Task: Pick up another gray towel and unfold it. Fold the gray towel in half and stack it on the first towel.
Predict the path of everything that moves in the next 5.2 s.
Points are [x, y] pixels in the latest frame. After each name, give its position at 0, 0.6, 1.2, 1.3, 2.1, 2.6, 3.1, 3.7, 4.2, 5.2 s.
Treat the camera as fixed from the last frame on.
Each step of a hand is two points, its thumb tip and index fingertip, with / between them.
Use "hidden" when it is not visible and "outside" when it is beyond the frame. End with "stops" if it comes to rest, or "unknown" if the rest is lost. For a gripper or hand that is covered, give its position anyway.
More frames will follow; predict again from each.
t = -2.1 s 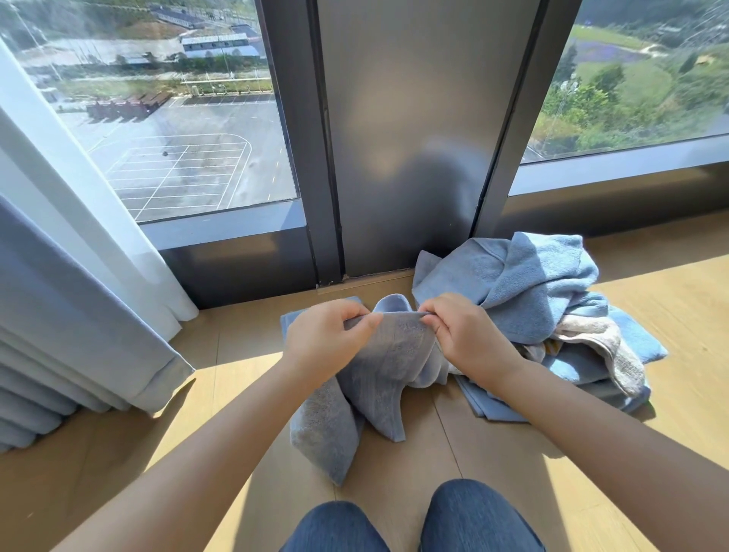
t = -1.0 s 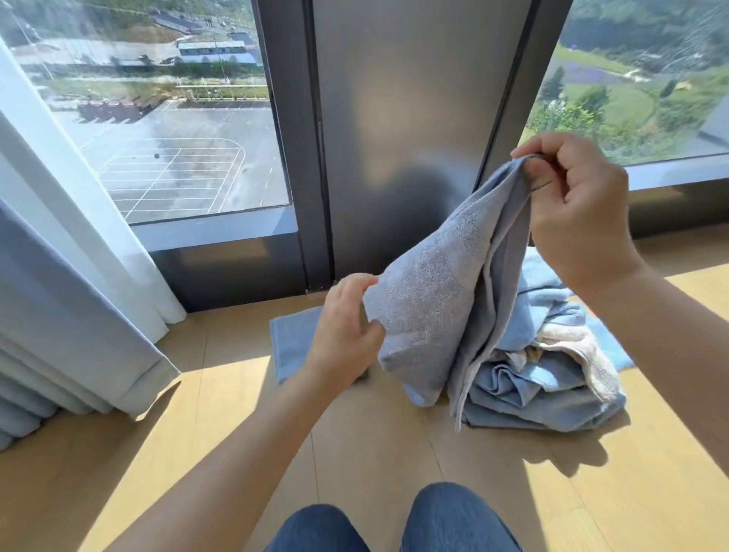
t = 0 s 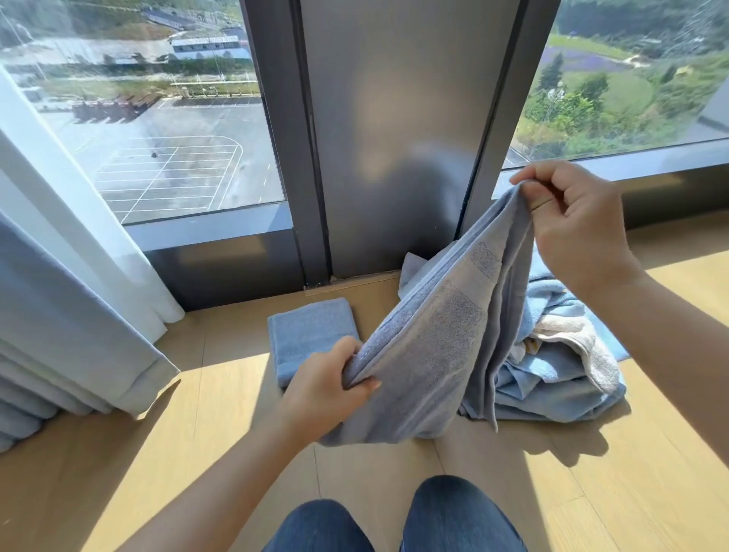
gray-blue towel: [439, 341] [435, 341] [373, 306] [366, 311] [340, 316] [353, 313] [322, 325] [329, 360] [315, 364] [348, 501]
left hand: [380, 374]/[370, 364] [286, 375]/[309, 373] [207, 243]/[206, 236] [190, 226]/[200, 205] [141, 234]/[154, 224] [148, 246]/[165, 233] [98, 287]/[107, 275] [100, 304]/[111, 292] [117, 315]/[125, 304] [205, 522]/[214, 520]
right hand: [524, 180]/[505, 180] [535, 210]/[521, 208] [559, 204]/[546, 201] [556, 204]/[544, 199] [536, 206]/[523, 199] [531, 222]/[519, 221] [477, 208]/[462, 205] [509, 247]/[500, 225] [475, 246]/[461, 240] [468, 446]/[459, 438]

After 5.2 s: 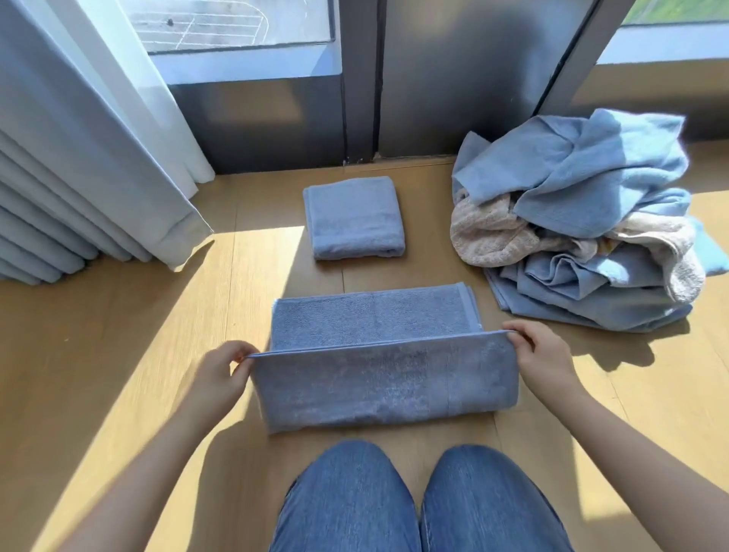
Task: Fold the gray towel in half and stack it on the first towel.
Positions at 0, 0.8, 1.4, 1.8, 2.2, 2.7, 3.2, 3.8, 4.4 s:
gray-blue towel: [383, 364] [378, 340] [378, 339] [375, 340] [379, 339] [372, 342] [415, 343] [414, 343] [396, 341]
left hand: [245, 361]/[253, 361] [272, 289]/[273, 290] [360, 338]/[342, 312] [301, 331]/[280, 308] [314, 334]/[297, 305] [494, 372]/[500, 370] [537, 379]/[541, 382] [383, 372]/[395, 376] [339, 364]/[352, 360]
right hand: [515, 333]/[503, 326] [469, 275]/[466, 273] [362, 329]/[368, 300] [425, 330]/[435, 298] [455, 321]/[470, 293] [455, 301]/[456, 298] [505, 301]/[523, 296] [400, 268]/[400, 263] [426, 354]/[425, 346]

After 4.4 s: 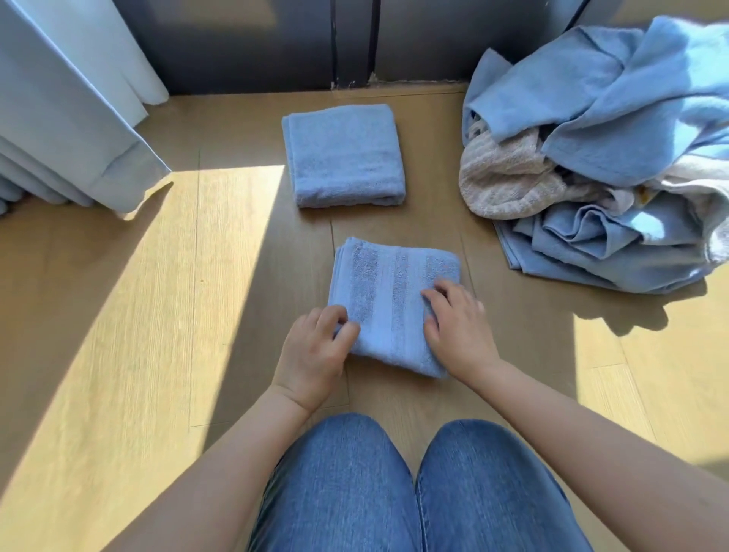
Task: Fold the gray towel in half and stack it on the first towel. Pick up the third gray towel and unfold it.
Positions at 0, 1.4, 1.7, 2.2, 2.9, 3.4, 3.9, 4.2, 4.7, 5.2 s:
gray-blue towel: [394, 305] [388, 331] [385, 264] [346, 105] [342, 142] stops
gray-blue towel: [609, 105] [609, 105] [609, 105] [609, 105] [609, 105] [609, 105] [609, 105] [609, 105] [609, 105] [550, 128]
left hand: [329, 331]/[344, 327] [342, 335]/[332, 310] [343, 265]/[320, 230] [303, 106]/[287, 76] [300, 147]/[285, 137] [285, 144]/[282, 162] [330, 164]/[314, 135] [323, 167]/[307, 140] [482, 85]/[475, 40] [519, 134]/[523, 91]
right hand: [429, 319]/[425, 309] [419, 337]/[436, 294] [424, 269]/[432, 226] [382, 105]/[392, 63] [379, 137]/[386, 116] [383, 139]/[391, 117] [354, 156]/[363, 125] [376, 167]/[390, 137] [580, 100]/[577, 66] [647, 105]/[646, 54]

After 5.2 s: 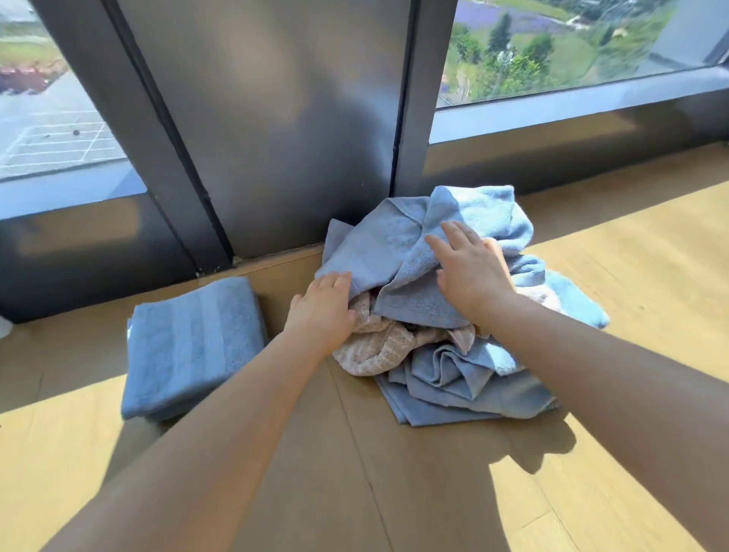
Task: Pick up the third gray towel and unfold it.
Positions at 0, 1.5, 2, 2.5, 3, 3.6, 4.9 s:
gray-blue towel: [427, 250] [343, 441] [349, 461] [355, 446] [358, 420] [355, 407] [347, 416]
left hand: [348, 304]/[344, 265] outside outside outside outside outside outside
right hand: [442, 262]/[426, 223] outside [306, 476]/[305, 452] [353, 406]/[353, 399] [393, 317]/[385, 313] [332, 288]/[325, 307] [439, 372]/[440, 382]

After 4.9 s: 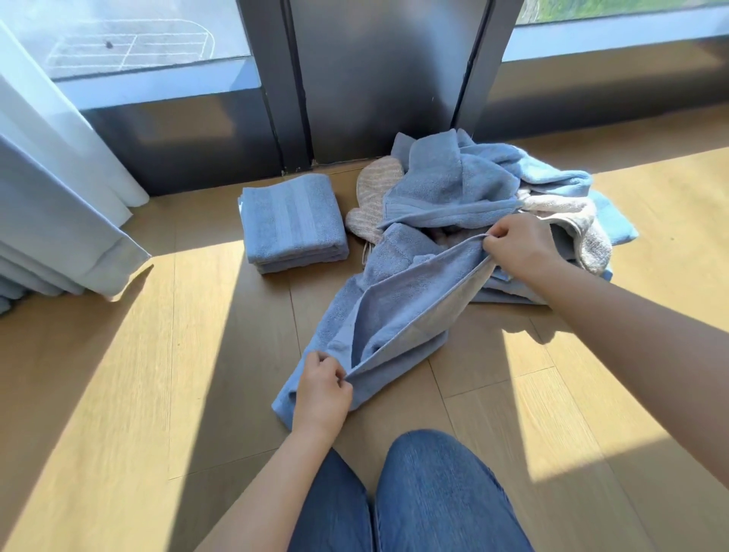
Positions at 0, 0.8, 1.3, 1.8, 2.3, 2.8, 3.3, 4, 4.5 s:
gray-blue towel: [387, 313] [385, 318] [383, 319] [359, 304] [323, 244] [341, 246] [345, 247] [322, 245] [323, 224]
left hand: [333, 381]/[343, 383] [378, 376]/[366, 348] [340, 382]/[336, 381] [265, 271]/[252, 294] [114, 113]/[113, 138] [171, 200]/[162, 217] [164, 197]/[151, 201] [109, 147]/[116, 133] [82, 136]/[88, 135]
right hand: [493, 237]/[491, 248] [463, 250]/[458, 253] [481, 248]/[469, 249] [505, 266]/[495, 270] [549, 118]/[526, 141] [525, 116]/[521, 127] [548, 112]/[543, 96] [511, 156]/[515, 162] [530, 105]/[519, 82]

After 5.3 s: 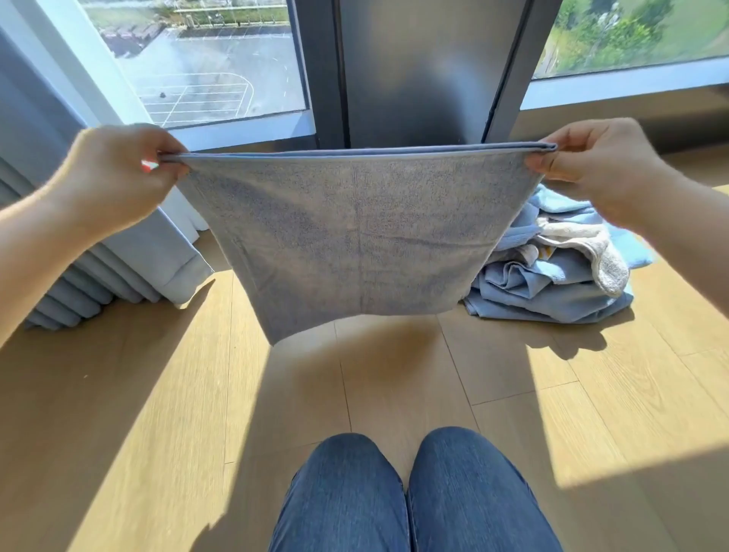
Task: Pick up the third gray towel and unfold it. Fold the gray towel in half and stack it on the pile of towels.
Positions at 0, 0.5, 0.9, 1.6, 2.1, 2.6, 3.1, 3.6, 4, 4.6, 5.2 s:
gray-blue towel: [359, 233] [361, 356] [364, 376] [365, 364] [365, 366] [366, 364] [362, 368] [361, 367] [367, 365] [401, 358] [431, 348]
left hand: [177, 158]/[186, 156] [219, 385]/[243, 384] [254, 364]/[263, 364] [271, 330]/[264, 328] [267, 375]/[265, 376] [341, 363]/[330, 342] [321, 358]/[301, 334] [399, 360]/[414, 331] [457, 387]/[449, 406] [502, 383]/[495, 401] [414, 383]/[422, 384]
right hand: [521, 160]/[526, 158] [499, 346]/[498, 343] [468, 348]/[464, 347] [439, 312]/[447, 325] [448, 330]/[459, 342] [397, 343]/[394, 319] [409, 346]/[417, 318] [440, 327]/[438, 316] [448, 333]/[452, 327] [478, 316]/[490, 313] [423, 286]/[437, 286]

